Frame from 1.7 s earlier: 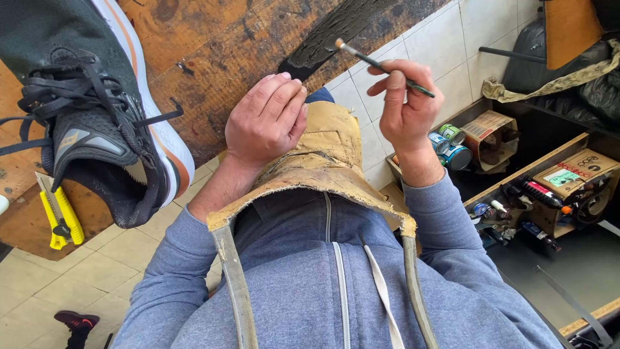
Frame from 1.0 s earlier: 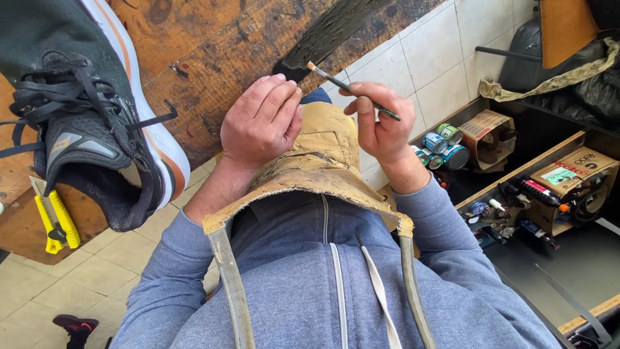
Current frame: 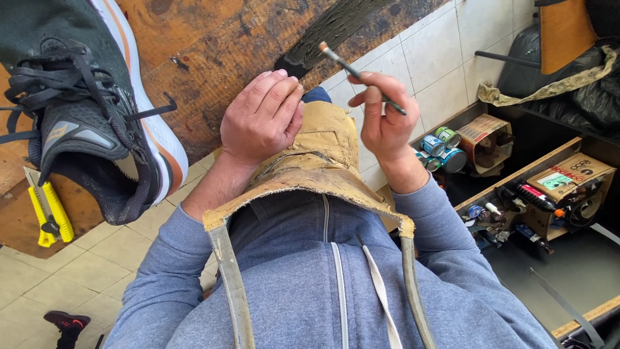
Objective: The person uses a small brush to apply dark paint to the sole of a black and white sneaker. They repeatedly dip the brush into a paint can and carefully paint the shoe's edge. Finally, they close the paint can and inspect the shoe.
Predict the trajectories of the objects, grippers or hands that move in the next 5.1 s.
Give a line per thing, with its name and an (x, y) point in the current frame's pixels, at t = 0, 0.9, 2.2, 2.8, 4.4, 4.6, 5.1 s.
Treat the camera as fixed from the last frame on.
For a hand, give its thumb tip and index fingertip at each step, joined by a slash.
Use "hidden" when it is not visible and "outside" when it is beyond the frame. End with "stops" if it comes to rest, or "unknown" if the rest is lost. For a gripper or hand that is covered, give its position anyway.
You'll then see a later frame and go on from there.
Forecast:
small dark-handled paintbrush: (363, 80) (348, 66) (389, 61) (345, 68) outside outside hidden
left hand: (303, 101)/(301, 85) (302, 102)/(299, 86) (304, 101)/(301, 87) (302, 100)/(301, 85) (277, 84)/(263, 112) (277, 82)/(262, 111) (283, 78)/(268, 107)
right hand: (372, 89)/(362, 79) (357, 75)/(348, 65) (396, 72)/(387, 59) (358, 76)/(347, 65) outside outside outside

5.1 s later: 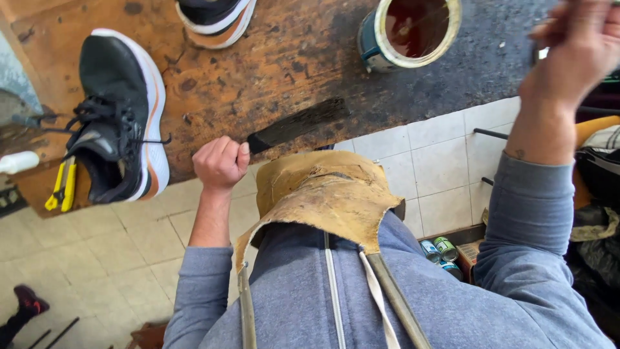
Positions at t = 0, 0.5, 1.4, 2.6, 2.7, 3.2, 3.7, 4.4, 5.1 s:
small dark-handled paintbrush: hidden hidden (274, 161) (270, 153) (263, 156) (261, 154) (259, 156) (273, 151) (301, 161)
left hand: (243, 144)/(232, 160) (238, 158)/(240, 156) (235, 166)/(245, 154) (235, 160)/(243, 152) (233, 160)/(241, 153) (232, 160)/(240, 153) (230, 162)/(240, 152) (237, 169)/(245, 154) (233, 166)/(241, 153)

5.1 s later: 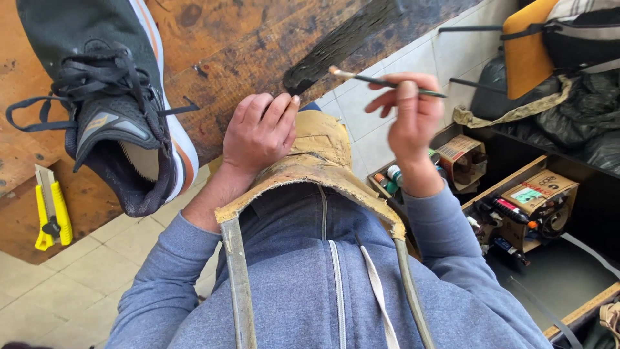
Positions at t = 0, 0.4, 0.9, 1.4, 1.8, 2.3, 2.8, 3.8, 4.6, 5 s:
small dark-handled paintbrush: (387, 83) outside outside outside outside (489, 84) (345, 104) (352, 106) (365, 98) (360, 103)
left hand: (292, 117)/(297, 98) (303, 114)/(301, 98) (304, 107)/(305, 98) (304, 108)/(305, 98) (308, 115)/(304, 101) (302, 118)/(302, 101) (299, 122)/(299, 102) stops
right hand: (407, 83)/(389, 82) outside unknown

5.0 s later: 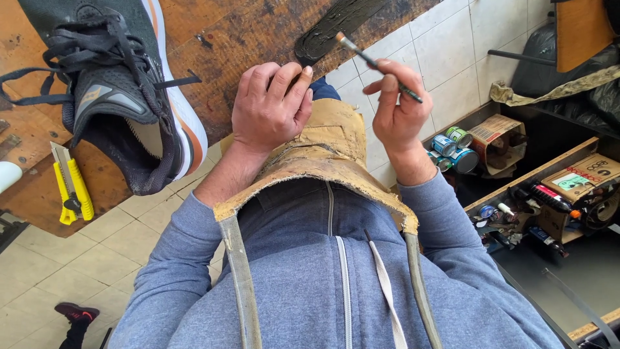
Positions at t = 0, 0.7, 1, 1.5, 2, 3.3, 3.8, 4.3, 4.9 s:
small dark-handled paintbrush: (380, 69) (358, 80) (357, 65) (364, 69) (353, 79) hidden outside outside (337, 39)
left hand: (308, 89)/(309, 69) (308, 89)/(309, 69) (309, 89)/(308, 70) (309, 88)/(308, 69) (310, 89)/(307, 70) (317, 81)/(315, 69) (319, 73)/(317, 66) (314, 98)/(304, 71) (306, 102)/(298, 74)
right hand: (390, 80)/(383, 67) (371, 84)/(361, 75) (370, 74)/(359, 64) (371, 74)/(359, 67) (366, 79)/(357, 74) unknown

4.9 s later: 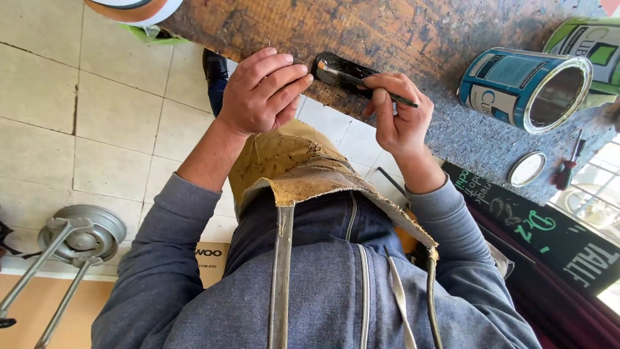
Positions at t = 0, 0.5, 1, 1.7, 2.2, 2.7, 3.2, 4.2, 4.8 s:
right hand: (380, 91)/(369, 83) (380, 88)/(370, 83) (369, 87)/(359, 87) (369, 89)/(359, 90) (372, 91)/(360, 89) (377, 93)/(367, 92) (374, 94)/(364, 93) (376, 91)/(365, 89) (367, 91)/(356, 89)

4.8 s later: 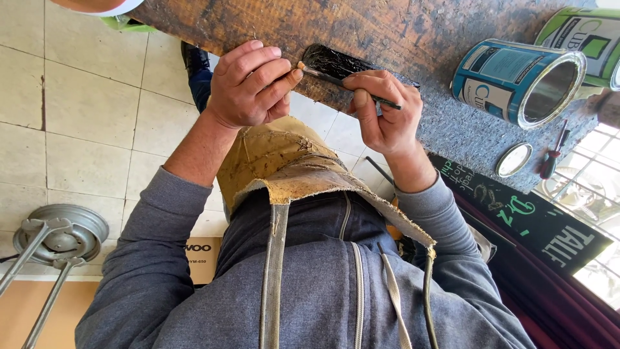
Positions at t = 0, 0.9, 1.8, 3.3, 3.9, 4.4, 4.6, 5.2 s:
small dark-handled paintbrush: (350, 86) (442, 115) (559, 101) (380, 135) (364, 114) (362, 114) (381, 110) (403, 124)
left hand: (289, 98)/(302, 70) (290, 90)/(303, 72) (296, 92)/(304, 76) (291, 88)/(314, 77) stops
right hand: (362, 89)/(349, 86) (460, 113)/(440, 115) (579, 90)/(562, 133) (378, 145)/(381, 135) (365, 122)/(364, 109) (360, 125)/(362, 110) (378, 123)/(382, 108) (402, 137)/(403, 125)

